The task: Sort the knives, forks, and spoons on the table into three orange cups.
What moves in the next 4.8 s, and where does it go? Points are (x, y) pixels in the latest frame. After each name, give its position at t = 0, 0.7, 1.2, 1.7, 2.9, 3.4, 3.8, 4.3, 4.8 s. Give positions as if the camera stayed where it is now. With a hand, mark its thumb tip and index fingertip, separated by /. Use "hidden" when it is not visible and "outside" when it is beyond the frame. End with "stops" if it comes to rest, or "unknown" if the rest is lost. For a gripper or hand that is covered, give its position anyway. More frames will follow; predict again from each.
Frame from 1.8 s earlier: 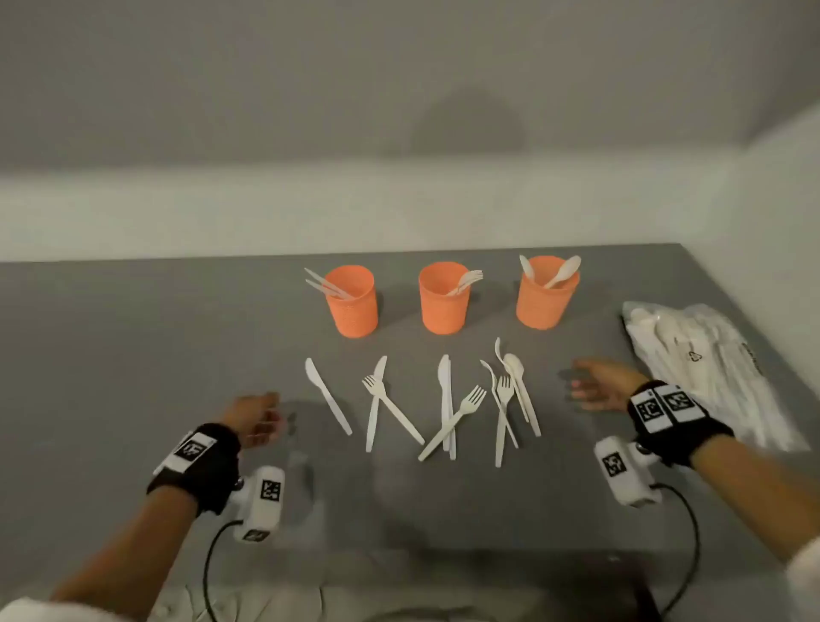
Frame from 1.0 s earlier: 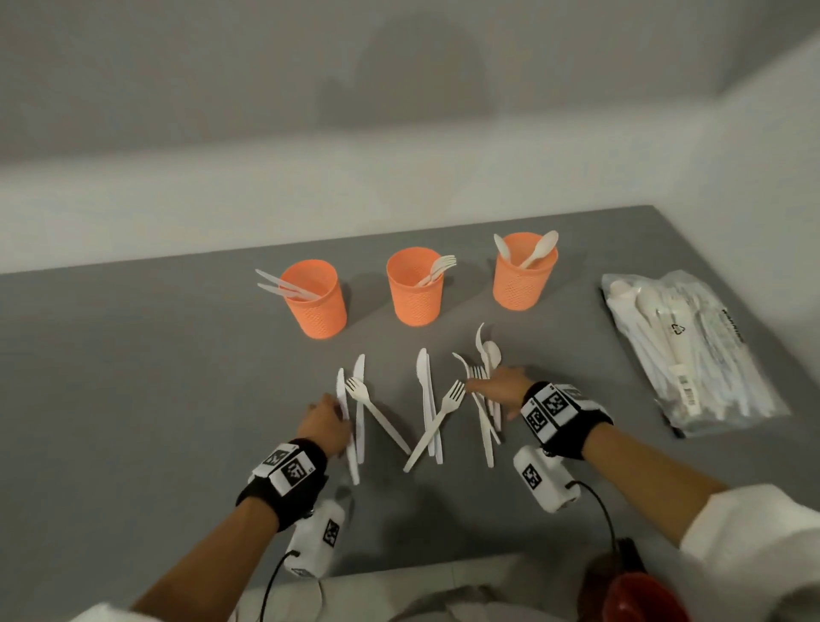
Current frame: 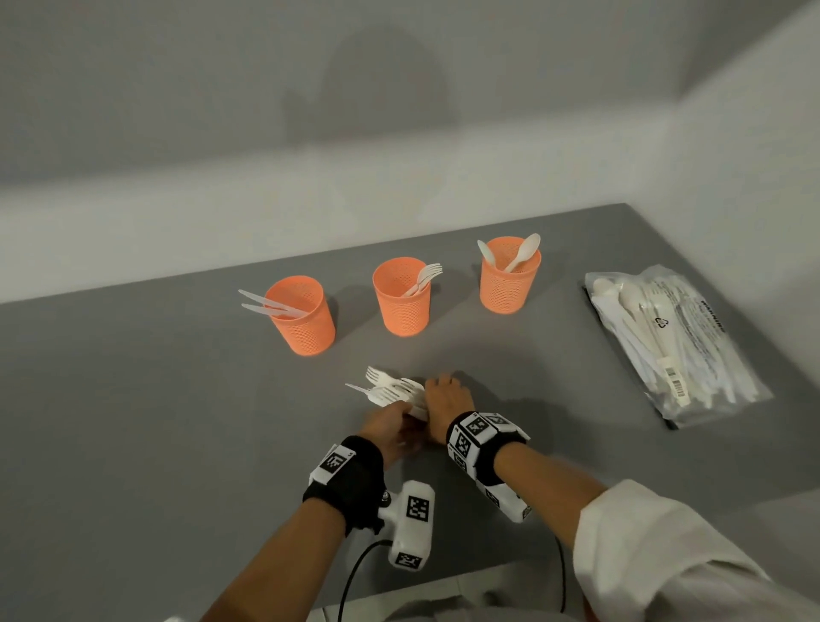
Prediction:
white plastic knives: (391, 398) (376, 385) (438, 270) (462, 297) (456, 288) (458, 305) (439, 305) (393, 297) (368, 290)
bunch of white plastic forks: (397, 392) (383, 386) (428, 289) (443, 299) (451, 292) (450, 310) (434, 308) (430, 307) (427, 303)
white plastic spoon: hidden hidden (412, 261) (433, 290) (430, 276) hidden hidden hidden hidden
left hand: (412, 411)/(426, 415) (390, 402)/(405, 406) (380, 372)/(420, 393) (428, 332)/(456, 341) (440, 319)/(465, 324) (407, 327)/(414, 333) (405, 277)/(411, 291) (387, 279)/(397, 290) (397, 267)/(398, 259)
right hand: (432, 422)/(435, 385) (419, 407)/(421, 384) (395, 297)/(404, 320) (411, 315)/(414, 307) (415, 311)/(420, 282) (424, 301)/(421, 308) (406, 309)/(399, 310) (402, 312)/(389, 320) (410, 318)/(410, 319)

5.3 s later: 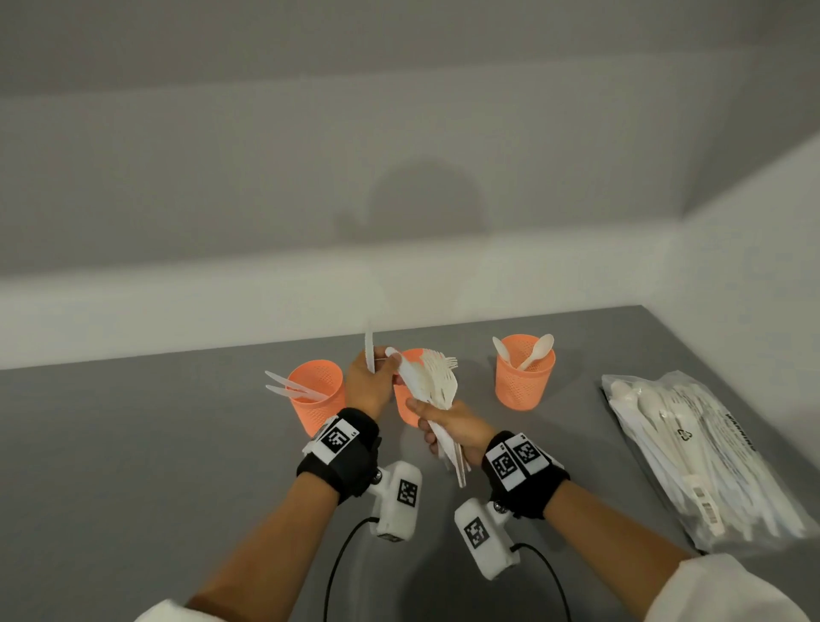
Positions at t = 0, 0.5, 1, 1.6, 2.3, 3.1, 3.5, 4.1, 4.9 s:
white plastic knives: (373, 372) (381, 392) (385, 393) (279, 325) (298, 347) (317, 368) stops
bunch of white plastic forks: (439, 404) (435, 390) (435, 385) (434, 379) (438, 381) (420, 388) (441, 379) (421, 372) (406, 382)
white plastic spoon: hidden (422, 372) (420, 367) (419, 364) (425, 360) (406, 365) hidden hidden hidden
left hand: (393, 354)/(394, 352) (406, 372)/(401, 391) (395, 371)/(401, 383) (290, 289)/(296, 322) (328, 318)/(329, 309) (403, 358)/(440, 388) (368, 351)/(396, 369) (385, 347)/(404, 361) (416, 374)/(424, 384)
right hand: (406, 398)/(418, 410) (403, 387)/(403, 383) (398, 388)/(399, 372) (402, 376)/(413, 386) (405, 377)/(414, 382) (410, 378)/(402, 406) (428, 385)/(423, 380) (400, 395)/(413, 375) (427, 383)/(412, 403)

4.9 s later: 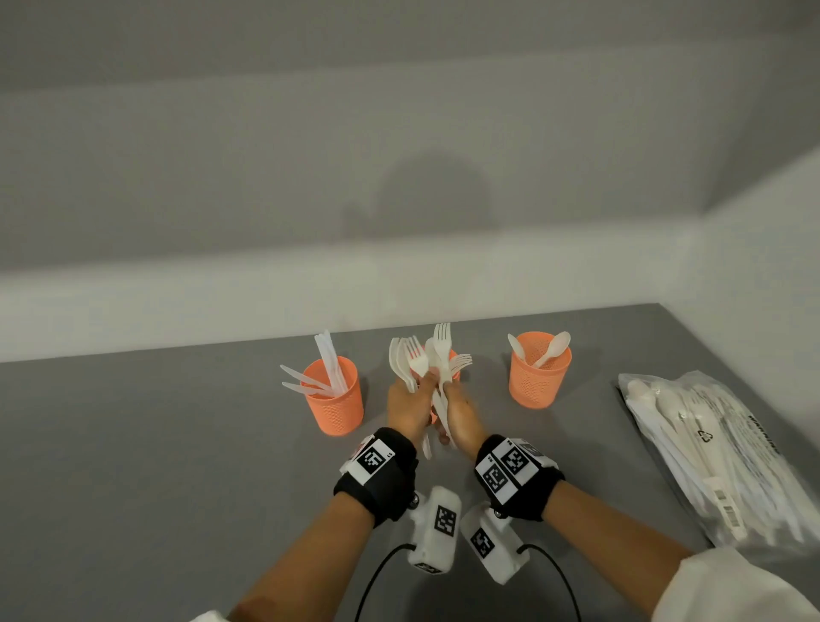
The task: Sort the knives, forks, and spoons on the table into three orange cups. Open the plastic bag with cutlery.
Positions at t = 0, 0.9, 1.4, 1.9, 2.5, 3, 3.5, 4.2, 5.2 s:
bunch of white plastic forks: (420, 378) (399, 373) (401, 381) (390, 362) (420, 357) stops
white plastic spoon: hidden (433, 367) (427, 371) (540, 335) (541, 352) (538, 343) stops
left hand: (432, 371)/(440, 381) (411, 341)/(425, 371) (419, 368)/(427, 384) (410, 330)/(410, 351) (442, 339)/(426, 330) (435, 333)/(425, 314) unknown
right hand: (443, 380)/(428, 400) (429, 373)/(424, 376) (435, 381)/(427, 387) (527, 344)/(532, 327) (544, 346)/(545, 323) (537, 337)/(533, 323) unknown

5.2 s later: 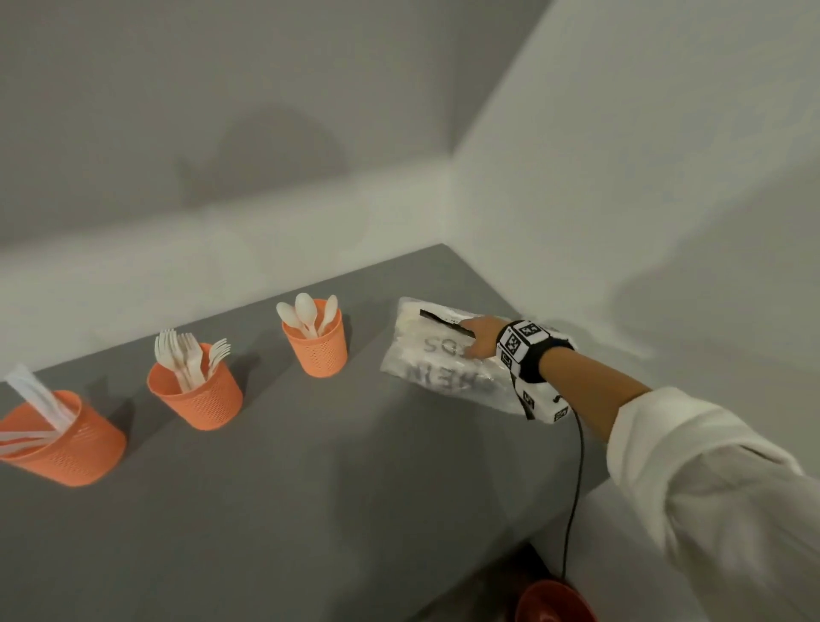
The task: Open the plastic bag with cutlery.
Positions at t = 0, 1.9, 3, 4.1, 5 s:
clear plastic cutlery bag: hidden hidden (322, 399) (332, 414) (338, 425)

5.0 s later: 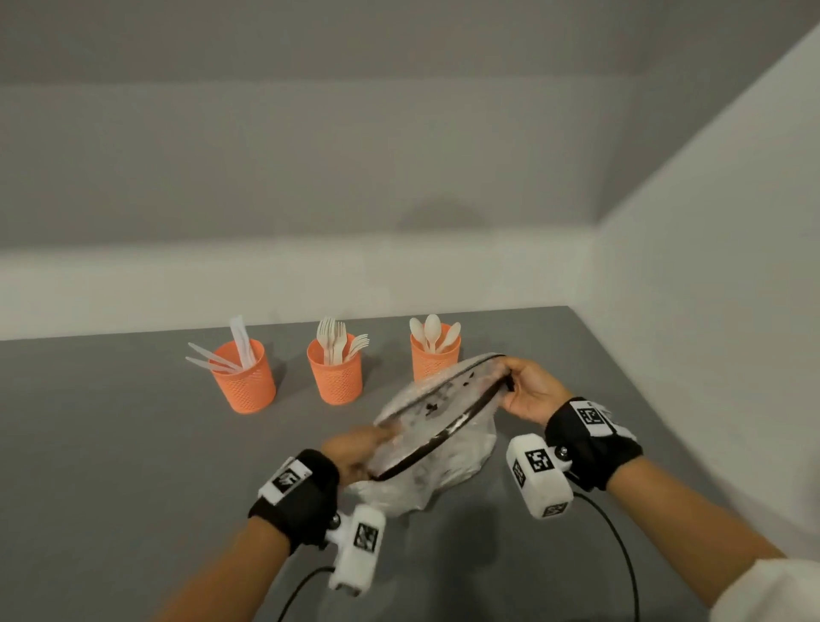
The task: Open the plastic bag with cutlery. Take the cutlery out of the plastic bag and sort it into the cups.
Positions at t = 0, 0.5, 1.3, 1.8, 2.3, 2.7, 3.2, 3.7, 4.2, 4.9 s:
clear plastic cutlery bag: (433, 436) (427, 449) (434, 458) (429, 463) (429, 463) (431, 455) (424, 452) (432, 437) (430, 449) (501, 417)
left hand: (398, 425)/(404, 438) (396, 426)/(397, 438) (402, 425)/(394, 447) (373, 421)/(376, 439) (387, 409)/(384, 435) (379, 414)/(384, 424) (395, 427)/(400, 418) (360, 477)/(385, 437) (393, 453)/(385, 446) (439, 408)/(459, 380)
right hand: (475, 364)/(491, 363) (491, 406)/(483, 407) (491, 391)/(508, 420) (461, 448)/(461, 451) (478, 422)/(479, 441) (485, 412)/(494, 429) (469, 476)/(478, 460) (463, 435)/(455, 419) (461, 436)/(468, 447) (563, 428)/(538, 392)

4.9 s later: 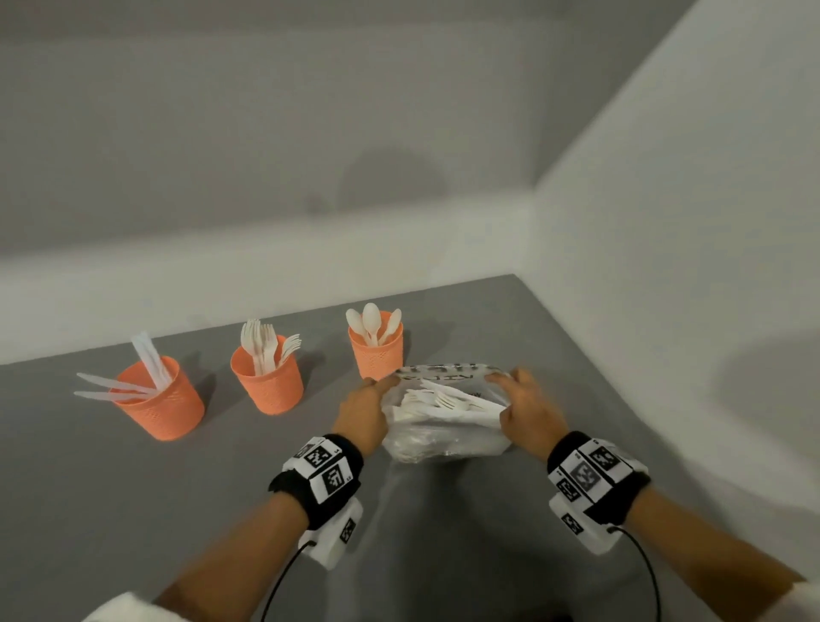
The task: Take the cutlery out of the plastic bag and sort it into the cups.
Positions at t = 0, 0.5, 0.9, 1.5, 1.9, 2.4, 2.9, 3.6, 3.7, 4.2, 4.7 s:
clear plastic cutlery bag: (446, 413) (467, 426) (464, 412) (460, 412) (463, 412) (465, 411) (462, 413) (469, 414) stops
bunch of mixed white cutlery: hidden hidden (456, 397) (447, 401) (459, 390) (464, 385) (470, 342) (263, 373) (241, 378) (245, 398) (211, 397)
left hand: (382, 408)/(402, 374) (403, 425)/(420, 378) (405, 408)/(420, 364) (392, 401)/(415, 362) (398, 403)/(421, 361) (404, 401)/(420, 360) (406, 388)/(417, 366) (248, 408)/(266, 411) (234, 406)/(253, 418) (202, 435)/(222, 432) (232, 377)/(231, 383)
right hand: (512, 410)/(485, 375) (476, 447)/(478, 402) (461, 434)/(473, 383) (457, 422)/(461, 404) (467, 422)/(469, 400) (465, 409)/(463, 393) (453, 356)/(454, 352) (212, 403)/(234, 380) (191, 417)/(201, 397) (217, 415)/(220, 424) (190, 438)/(186, 433)

